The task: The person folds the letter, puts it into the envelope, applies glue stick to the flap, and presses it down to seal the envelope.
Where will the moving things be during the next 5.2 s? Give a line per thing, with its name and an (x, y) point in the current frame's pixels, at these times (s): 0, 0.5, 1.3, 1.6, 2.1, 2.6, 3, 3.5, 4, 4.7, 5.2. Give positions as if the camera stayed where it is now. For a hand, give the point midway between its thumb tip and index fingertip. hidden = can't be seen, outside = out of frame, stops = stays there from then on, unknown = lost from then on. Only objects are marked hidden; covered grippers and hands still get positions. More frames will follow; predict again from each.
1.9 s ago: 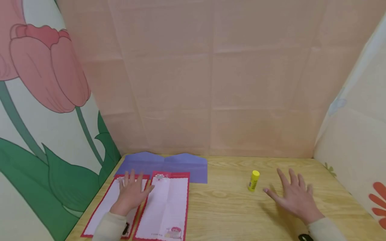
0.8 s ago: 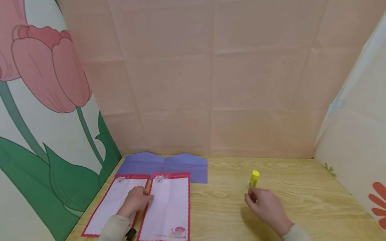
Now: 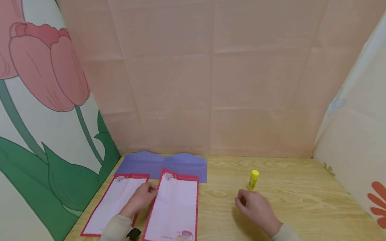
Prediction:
red-bordered letter paper: (175, 204) (190, 201) (206, 195) (209, 200) (210, 205) (208, 211) (207, 212) (205, 206) (207, 207) (206, 210) (204, 219)
left hand: (164, 192) (176, 190) (188, 187) (187, 183) (192, 189) (192, 191) (192, 191) (193, 189) (206, 194) (209, 197) (214, 201)
right hand: (244, 202) (233, 203) (232, 193) (236, 190) (235, 190) (235, 188) (232, 193) (231, 191) (227, 191) (222, 191) (213, 196)

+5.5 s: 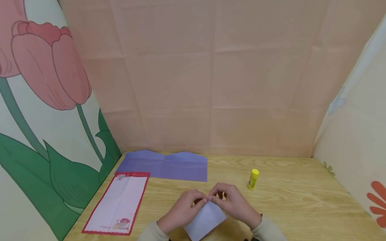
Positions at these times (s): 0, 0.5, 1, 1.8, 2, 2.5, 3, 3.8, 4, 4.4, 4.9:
red-bordered letter paper: (205, 220) (207, 216) (212, 209) (210, 196) (211, 196) (211, 195) (209, 199) (210, 193) (210, 190) (215, 190) (217, 193)
left hand: (216, 202) (214, 200) (206, 202) (198, 192) (198, 193) (199, 192) (204, 197) (206, 197) (206, 196) (201, 191) (191, 184)
right hand: (215, 197) (219, 193) (227, 189) (231, 189) (231, 189) (233, 190) (230, 189) (231, 185) (228, 189) (229, 188) (231, 189)

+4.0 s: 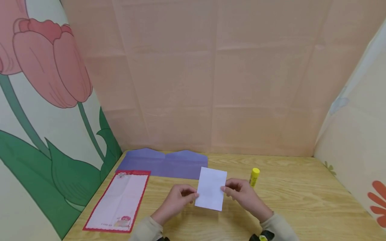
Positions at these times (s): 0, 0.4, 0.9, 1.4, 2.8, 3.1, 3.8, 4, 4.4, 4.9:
red-bordered letter paper: (211, 189) (215, 189) (218, 191) (218, 192) (217, 193) (218, 193) (220, 191) (220, 191) (220, 190) (226, 177)
purple envelope: (186, 165) (186, 165) (186, 165) (186, 165) (200, 199) (204, 204) (206, 204) (206, 204) (206, 204) (208, 203)
left hand: (207, 195) (202, 189) (191, 182) (190, 183) (206, 228) (208, 231) (200, 207) stops
right hand: (229, 188) (230, 187) (232, 187) (232, 188) (232, 189) (232, 188) (235, 187) (234, 188) (235, 186) (243, 178)

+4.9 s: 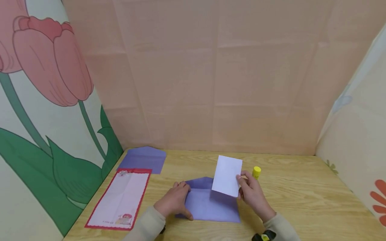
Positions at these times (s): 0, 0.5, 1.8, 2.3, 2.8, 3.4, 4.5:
red-bordered letter paper: (227, 176) (222, 174) (213, 184) (214, 185) (224, 174) stops
purple envelope: (209, 202) (211, 203) (213, 207) (214, 209) (212, 192) (209, 184) (211, 184)
left hand: (199, 206) (200, 205) (201, 205) (202, 204) (194, 182) (202, 186) (202, 184)
right hand: (244, 177) (239, 177) (228, 180) (226, 187) (235, 179) (239, 174) (238, 176)

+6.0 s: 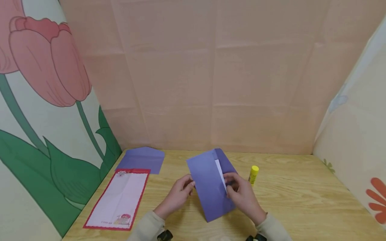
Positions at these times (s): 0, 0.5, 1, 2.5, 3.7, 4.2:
purple envelope: (212, 185) (213, 189) (215, 191) (218, 198) (210, 188) (210, 187)
left hand: (201, 186) (202, 187) (202, 188) (198, 186) (189, 199) (192, 201)
right hand: (233, 183) (230, 185) (228, 186) (227, 187) (234, 202) (236, 198)

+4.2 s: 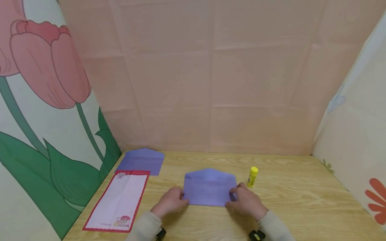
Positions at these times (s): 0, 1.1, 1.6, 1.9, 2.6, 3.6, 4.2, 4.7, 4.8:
yellow glue stick: (252, 178) (252, 178) (252, 178) (253, 177) (244, 177) (215, 192) (211, 197) stops
yellow glue stick cap: (254, 171) (254, 171) (254, 171) (254, 171) (246, 171) (212, 184) (207, 187) (205, 185) (204, 186)
left hand: (191, 203) (195, 197) (195, 200) (195, 201) (203, 198) (218, 186) (217, 189) (215, 187) (214, 187)
right hand: (235, 199) (248, 182) (262, 173) (259, 176) (249, 179) (219, 197) (216, 201) stops

